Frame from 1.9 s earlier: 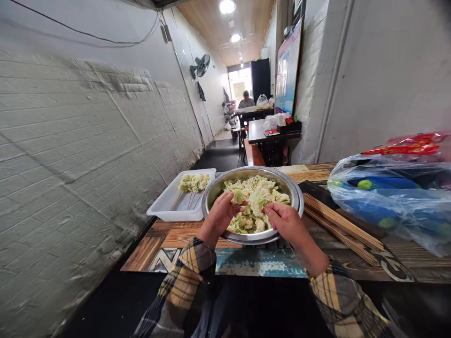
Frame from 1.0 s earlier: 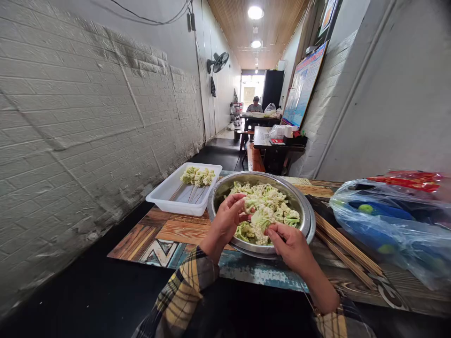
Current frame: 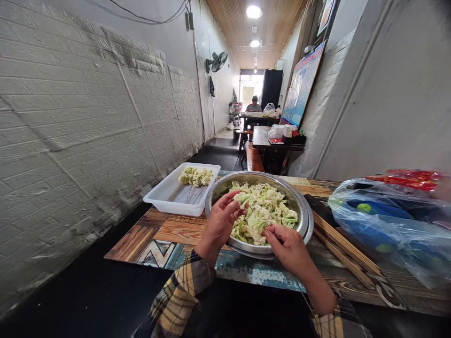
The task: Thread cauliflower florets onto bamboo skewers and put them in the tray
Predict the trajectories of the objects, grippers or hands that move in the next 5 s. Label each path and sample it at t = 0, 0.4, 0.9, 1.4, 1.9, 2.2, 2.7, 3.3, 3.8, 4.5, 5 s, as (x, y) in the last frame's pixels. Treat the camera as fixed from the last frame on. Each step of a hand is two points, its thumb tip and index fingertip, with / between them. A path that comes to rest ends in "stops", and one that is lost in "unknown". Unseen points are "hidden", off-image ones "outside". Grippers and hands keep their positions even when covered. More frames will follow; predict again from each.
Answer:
bamboo skewer with cauliflower florets: (258, 223) (259, 222) (259, 222) (259, 222) (259, 222) (260, 220) (265, 213) (260, 217) (262, 214) (283, 200) (289, 200)
cauliflower floret with green stem: (243, 199) (243, 200) (244, 203) (244, 205) (247, 207) (250, 207) (256, 207) (253, 207) hidden hidden hidden
left hand: (239, 201)/(239, 192) (243, 204)/(242, 193) (247, 205)/(245, 195) (248, 206)/(241, 200) (253, 208)/(247, 203) (254, 209)/(249, 203) (259, 214)/(255, 202) (261, 210)/(261, 204) (262, 207)/(260, 202) (248, 204)/(250, 203) (241, 215)/(247, 207)
right hand: (266, 231)/(265, 242) (266, 231)/(266, 245) (266, 232)/(264, 242) (266, 232)/(262, 240) (268, 231)/(264, 240) (268, 229)/(264, 237) (269, 226)/(266, 235) (266, 228)/(264, 238) (267, 228)/(263, 230) (287, 212)/(282, 215) (293, 212)/(287, 216)

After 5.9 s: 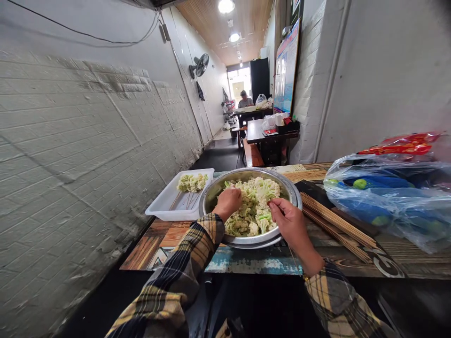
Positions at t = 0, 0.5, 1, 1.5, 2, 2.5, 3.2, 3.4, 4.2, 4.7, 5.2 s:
bamboo skewer with cauliflower florets: (267, 194) (265, 195) (263, 197) (263, 198) (281, 189) (279, 189) (251, 208) (249, 211) stops
left hand: (242, 198)/(241, 200) (240, 195)/(237, 200) (238, 195)/(236, 202) (235, 197)/(232, 193) (242, 210)/(248, 207) (260, 224)/(271, 221) (238, 195)/(236, 190) (235, 196)/(234, 190) (234, 195)/(233, 186) (237, 200)/(240, 192) (236, 198)/(236, 198)
right hand: (270, 204)/(267, 207) (268, 206)/(266, 210) (267, 208)/(265, 212) (267, 208)/(265, 212) (280, 202)/(277, 205) (279, 201)/(276, 204) (260, 218)/(259, 225) (258, 221)/(258, 229) stops

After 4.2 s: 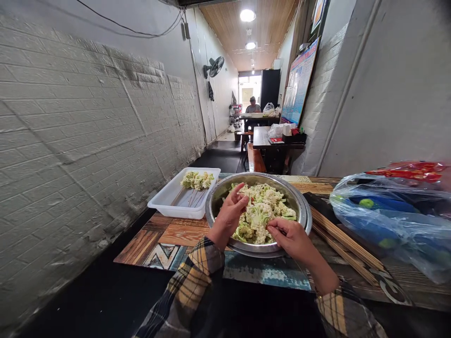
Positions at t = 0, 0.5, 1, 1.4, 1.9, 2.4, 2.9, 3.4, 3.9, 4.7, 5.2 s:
small cauliflower floret: (246, 195) (253, 198) (251, 201) (248, 201) (250, 201) (250, 199) (250, 199) (251, 199) (250, 199) (254, 200) (256, 202)
left hand: (250, 197)/(248, 188) (253, 202)/(255, 195) (252, 200)/(250, 200) (248, 198)/(247, 199) (249, 199)/(249, 197) (249, 200)/(249, 197) (251, 200)/(249, 197) (250, 201)/(248, 197) (249, 200)/(248, 197) (252, 201)/(253, 200) (254, 203)/(254, 202)

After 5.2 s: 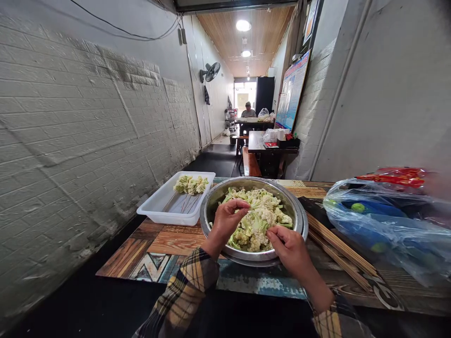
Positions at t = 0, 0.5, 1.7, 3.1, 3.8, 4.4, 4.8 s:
bamboo skewer with cauliflower florets: (259, 224) (257, 223) (255, 224) (248, 228) (270, 206) (260, 217) (262, 218)
small cauliflower floret: (252, 208) (248, 205) (245, 212) (243, 213) hidden hidden hidden
left hand: (250, 210)/(249, 209) (243, 201)/(247, 200) (245, 208)/(242, 206) (246, 204)/(242, 209) (253, 207)/(255, 207) (265, 207)/(261, 203) (266, 207)/(263, 203)
right hand: (269, 232)/(268, 242) (266, 232)/(264, 239) (265, 235)/(265, 246) (259, 238)/(257, 242) (278, 222)/(272, 224) (268, 231)/(264, 237) (268, 231)/(265, 237)

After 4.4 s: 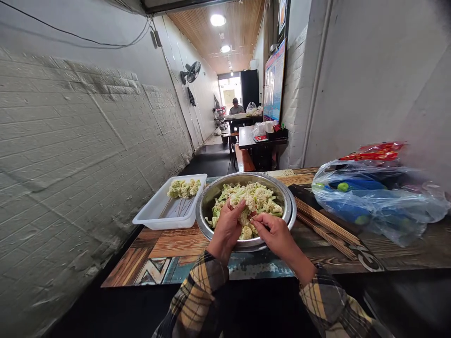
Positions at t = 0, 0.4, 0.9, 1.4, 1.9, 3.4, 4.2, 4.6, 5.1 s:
bamboo skewer with cauliflower florets: (245, 210) (247, 211) (238, 213) (238, 225) (214, 212) (200, 183) (178, 180) (187, 190) (189, 187)
left hand: (247, 201)/(246, 198) (248, 200)/(247, 197) (236, 205)/(236, 199) (234, 210)/(239, 202) (212, 204)/(215, 198) (148, 234)/(153, 232) (178, 195)/(180, 197) (185, 201)/(188, 202) (190, 193)/(189, 188)
right hand: (254, 222)/(251, 228) (254, 222)/(252, 228) (253, 222)/(249, 227) (255, 206)/(251, 196) (269, 217)/(266, 222) (213, 183)/(214, 186) (189, 183)/(190, 184) (235, 187)/(237, 190) (261, 206)/(260, 207)

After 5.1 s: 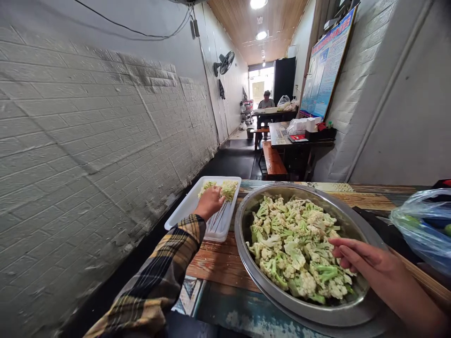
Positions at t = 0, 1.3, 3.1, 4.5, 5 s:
bundle of bamboo skewers: (423, 275) (423, 275) (448, 290) outside hidden
left hand: (224, 198)/(223, 191) (207, 199)/(203, 190) (332, 288)/(330, 267) outside outside
right hand: (341, 250)/(328, 243) (344, 251)/(329, 244) outside outside unknown

